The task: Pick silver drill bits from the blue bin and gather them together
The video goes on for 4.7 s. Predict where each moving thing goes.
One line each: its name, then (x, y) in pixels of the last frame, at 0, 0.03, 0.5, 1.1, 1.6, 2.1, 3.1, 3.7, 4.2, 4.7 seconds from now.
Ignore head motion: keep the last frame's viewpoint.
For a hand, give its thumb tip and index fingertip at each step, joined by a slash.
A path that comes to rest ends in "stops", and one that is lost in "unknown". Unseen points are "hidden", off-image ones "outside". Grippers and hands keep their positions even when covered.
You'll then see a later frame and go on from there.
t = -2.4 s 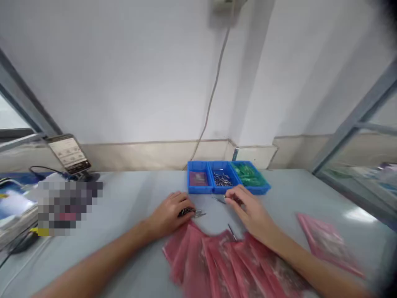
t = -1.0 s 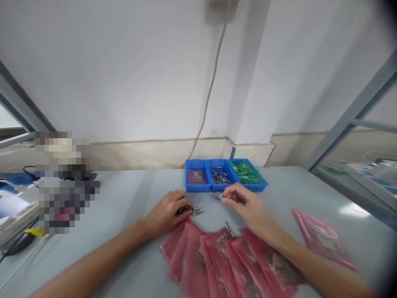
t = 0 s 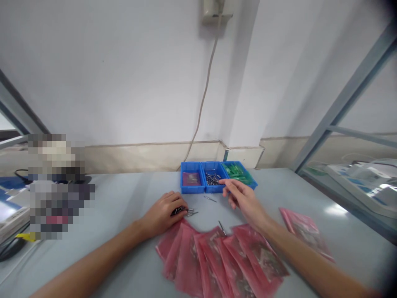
silver drill bit: (210, 198) (210, 198) (210, 198) (211, 200) (211, 200) (209, 202) (209, 197) (219, 195) (220, 190) (211, 196)
right hand: (226, 180)/(220, 183) (225, 182)/(220, 185) (215, 205)/(215, 203) (215, 205)/(212, 201) (215, 203)/(211, 201) (212, 204)/(208, 204) (219, 203)/(207, 200) (217, 191)/(219, 194) (220, 186)/(213, 188) (210, 199)/(207, 194)

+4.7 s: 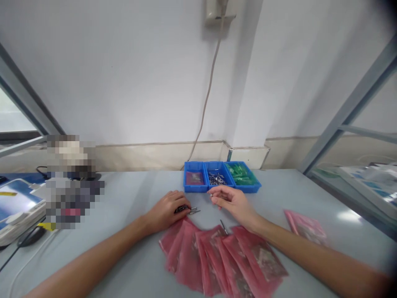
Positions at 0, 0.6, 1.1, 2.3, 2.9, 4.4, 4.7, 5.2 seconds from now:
right hand: (212, 198)/(209, 194) (214, 191)/(212, 197) (210, 202)/(214, 202) (212, 205)/(217, 204) (211, 199)/(210, 204) (209, 199)/(212, 202) (217, 192)/(217, 197) (223, 198)/(222, 200)

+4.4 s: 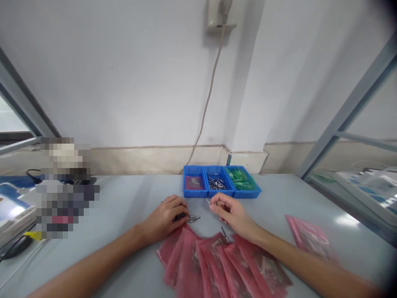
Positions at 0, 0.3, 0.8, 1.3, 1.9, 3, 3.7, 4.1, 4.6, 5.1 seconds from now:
silver drill bit: (209, 202) (214, 195) (220, 199) stops
left hand: (188, 217)/(189, 218) (187, 218)/(188, 219) (187, 218)/(187, 218) (188, 216)/(188, 217) (189, 216)/(188, 218) (186, 212)/(186, 214) stops
right hand: (209, 205)/(212, 208) (217, 197)/(217, 202) (223, 203)/(222, 206) (223, 203)/(222, 208) (226, 204)/(222, 210) (226, 201)/(224, 204) (225, 201)/(224, 210) (224, 202)/(223, 212) (223, 204)/(226, 207) (224, 203)/(223, 207)

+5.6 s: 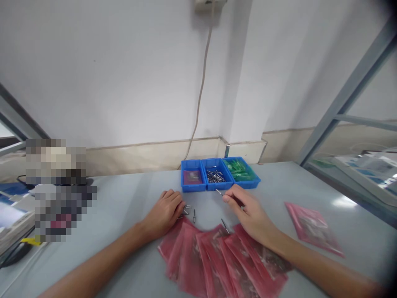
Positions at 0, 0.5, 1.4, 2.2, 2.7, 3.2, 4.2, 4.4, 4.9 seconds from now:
silver drill bit: (220, 193) (215, 204) (215, 204) (218, 193) (220, 190) (220, 190) (217, 192) (221, 187) (224, 185)
left hand: (184, 203)/(181, 210) (184, 203)/(181, 211) (184, 203)/(181, 210) (184, 203)/(182, 209) (182, 201)/(183, 204) (182, 198)/(179, 204) (181, 198)/(180, 201) (182, 199)/(179, 203) (185, 203)/(182, 209)
right hand: (226, 195)/(228, 205) (221, 206)/(225, 211) (219, 204)/(223, 208) (223, 196)/(221, 197) (227, 191)/(222, 193) (225, 191)/(224, 194) (222, 194)/(224, 196) (224, 189)/(224, 195) (228, 185)/(235, 196)

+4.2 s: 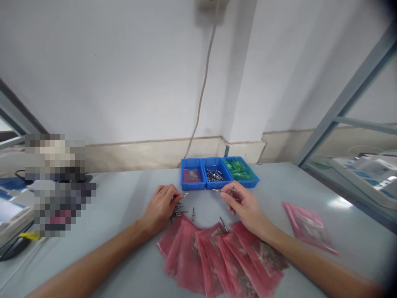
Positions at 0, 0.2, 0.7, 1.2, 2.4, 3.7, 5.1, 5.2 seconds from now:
silver drill bit: (216, 190) (220, 186) (224, 184) (221, 180) (198, 217) (198, 214) (222, 195) (224, 192)
left hand: (181, 196)/(179, 199) (182, 197)/(179, 201) (185, 201)/(182, 207) (185, 202)/(183, 207) (192, 217)/(189, 218) (192, 215)/(189, 216) (187, 205)/(186, 206) (188, 205)/(187, 206)
right hand: (222, 192)/(223, 195) (224, 188)/(224, 194) (228, 184)/(234, 195) (226, 181)/(222, 182) (206, 235)/(192, 223) (205, 229)/(193, 221) (218, 193)/(223, 194) (219, 192)/(224, 192)

